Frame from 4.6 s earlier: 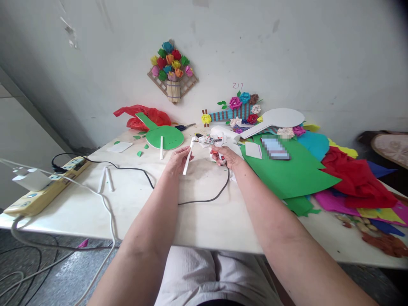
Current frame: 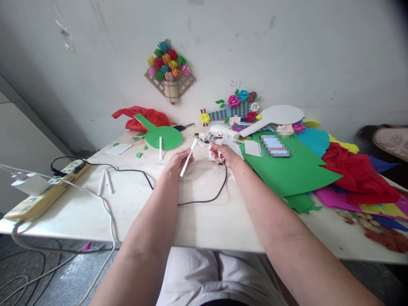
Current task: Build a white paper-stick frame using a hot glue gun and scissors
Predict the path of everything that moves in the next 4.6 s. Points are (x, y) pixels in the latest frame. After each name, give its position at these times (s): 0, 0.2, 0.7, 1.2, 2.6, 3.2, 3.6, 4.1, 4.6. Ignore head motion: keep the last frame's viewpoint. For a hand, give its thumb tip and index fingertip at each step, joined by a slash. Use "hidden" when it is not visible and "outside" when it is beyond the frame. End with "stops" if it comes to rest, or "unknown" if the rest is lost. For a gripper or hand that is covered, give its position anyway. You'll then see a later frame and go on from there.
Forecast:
white paper stick: (188, 158) (186, 158) (186, 158) (188, 157) (170, 149) (177, 150) (178, 149) (180, 148) (182, 143)
white hot glue gun: (211, 139) (209, 143) (208, 143) (214, 139) (195, 151) (187, 150) (186, 151) (196, 152) (196, 152)
left hand: (191, 151)/(192, 149) (190, 151)/(190, 148) (190, 151)/(191, 147) (191, 149)/(190, 148) (169, 142)/(167, 142) (177, 143)/(173, 142) (178, 143)/(173, 142) (179, 143)/(173, 143) (178, 139)/(180, 146)
right hand: (211, 144)/(211, 150) (210, 147)/(210, 154) (209, 148)/(209, 155) (213, 140)/(212, 146) (200, 158)/(196, 149) (195, 153)/(191, 149) (195, 153)/(195, 153) (187, 164)/(191, 169) (191, 159)/(192, 165)

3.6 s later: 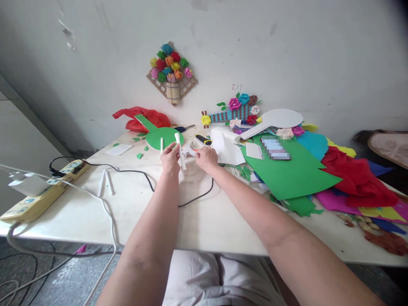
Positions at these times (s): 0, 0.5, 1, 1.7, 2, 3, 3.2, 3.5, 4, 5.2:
white paper stick: (180, 150) (182, 150) (185, 144) (186, 144) (186, 144) (184, 144) (182, 144) (176, 144) (170, 145) (170, 146)
white hot glue gun: (189, 152) (201, 154) (201, 154) (201, 154) (201, 154) (201, 154) (201, 154) (201, 154) (201, 154) hidden
black-handled scissors: hidden hidden hidden hidden hidden (218, 162) (219, 162) (221, 161) (225, 152) (194, 155)
left hand: (180, 144)/(176, 144) (182, 144)/(175, 145) (180, 141)/(182, 147) (195, 151)/(192, 156) (196, 150)/(193, 155) (195, 148)/(192, 153) (193, 148)/(191, 152) (187, 146)/(186, 150) (183, 145)/(181, 149) (179, 142)/(179, 146)
right hand: (197, 155)/(197, 155) (190, 165)/(193, 171) (193, 161)/(194, 166) (200, 159)/(202, 166) (200, 159)/(201, 164) (222, 159)/(223, 156) (222, 161)/(220, 158) (218, 163)/(218, 162) (222, 148)/(226, 150) (188, 147)/(189, 157)

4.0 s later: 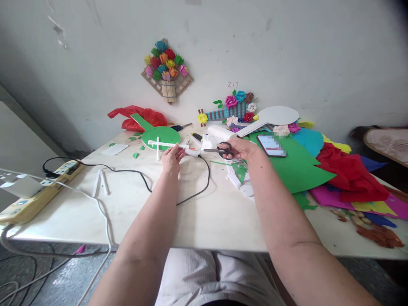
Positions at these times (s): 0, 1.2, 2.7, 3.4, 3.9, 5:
white paper stick: (166, 144) (165, 145) (170, 149) (169, 151) stops
black-handled scissors: (221, 150) (189, 154) (189, 156) (189, 157) stops
right hand: (217, 146)/(222, 149) (183, 146)/(184, 156) (180, 158)/(187, 161) (181, 161)/(187, 162) (181, 161)/(187, 162) (181, 157)/(188, 162)

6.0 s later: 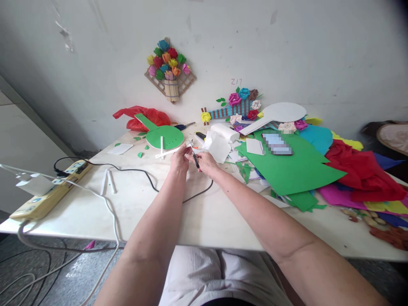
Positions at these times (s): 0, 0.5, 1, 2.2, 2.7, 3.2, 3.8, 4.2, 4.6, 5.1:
white paper stick: (173, 151) (175, 150) (176, 150) (185, 149) (187, 146) (188, 145) (201, 157) (196, 164) stops
black-handled scissors: (194, 156) (194, 155) (195, 157) (200, 146) (202, 145) (204, 144) (217, 140) stops
left hand: (186, 144)/(184, 145) (181, 141)/(183, 144) (179, 143)/(182, 144) (186, 143)/(184, 148) (188, 144)/(188, 147) (193, 147)/(193, 151) (205, 163)/(202, 169) (206, 154)/(205, 156) (205, 154)/(204, 157) (204, 152)/(202, 153)
right hand: (185, 156)/(194, 164) (184, 157)/(190, 161) (185, 153)/(192, 162) (191, 148)/(196, 148) unknown

